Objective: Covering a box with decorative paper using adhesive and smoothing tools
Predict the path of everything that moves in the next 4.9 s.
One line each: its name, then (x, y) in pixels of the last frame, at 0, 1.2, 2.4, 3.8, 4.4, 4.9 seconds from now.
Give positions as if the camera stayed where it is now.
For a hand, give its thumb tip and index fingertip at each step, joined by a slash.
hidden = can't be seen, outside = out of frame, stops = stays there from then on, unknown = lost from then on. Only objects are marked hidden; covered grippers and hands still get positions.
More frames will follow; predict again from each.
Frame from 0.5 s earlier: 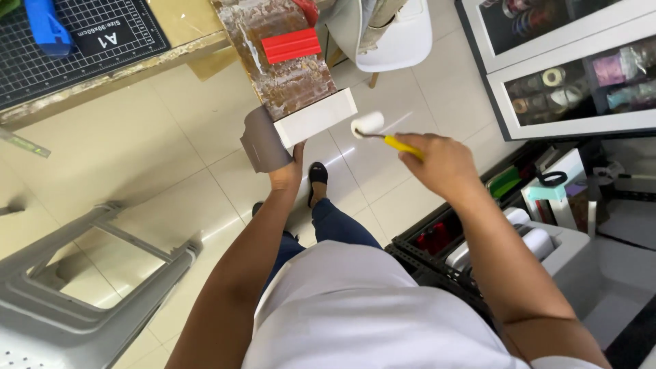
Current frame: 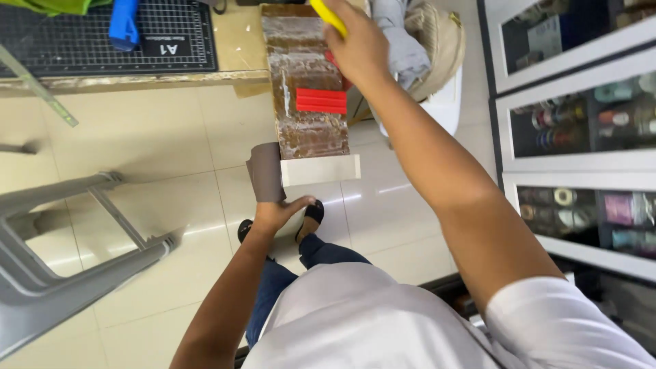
red plastic squeegee: (321, 100) (321, 100) (321, 100) (321, 100) (321, 100) (308, 103)
dark brown decorative paper: (265, 172) (351, 155) (354, 158) (344, 164) (323, 167) (318, 173)
left hand: (312, 198)/(278, 187) (459, 250)/(426, 214) (290, 206)/(281, 176) (287, 178)/(282, 176) (286, 178)/(279, 181) (291, 174)/(277, 181)
right hand: (329, 28)/(329, 8) (404, 191)/(417, 148) (398, 165)/(404, 163) (387, 164)/(394, 172) (350, 135)/(352, 127) (311, 111)/(304, 87)

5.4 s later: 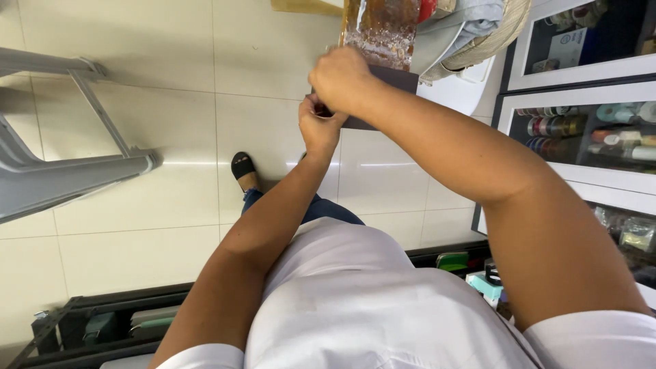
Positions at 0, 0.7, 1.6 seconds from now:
red plastic squeegee: (356, 44) (319, 77) (341, 116)
dark brown decorative paper: (384, 90) (365, 117) (374, 89)
left hand: (349, 106)/(326, 97) (352, 107)/(329, 101) (351, 84)/(326, 74)
right hand: (325, 90)/(329, 87) (332, 85)/(325, 74) (354, 110)/(349, 106)

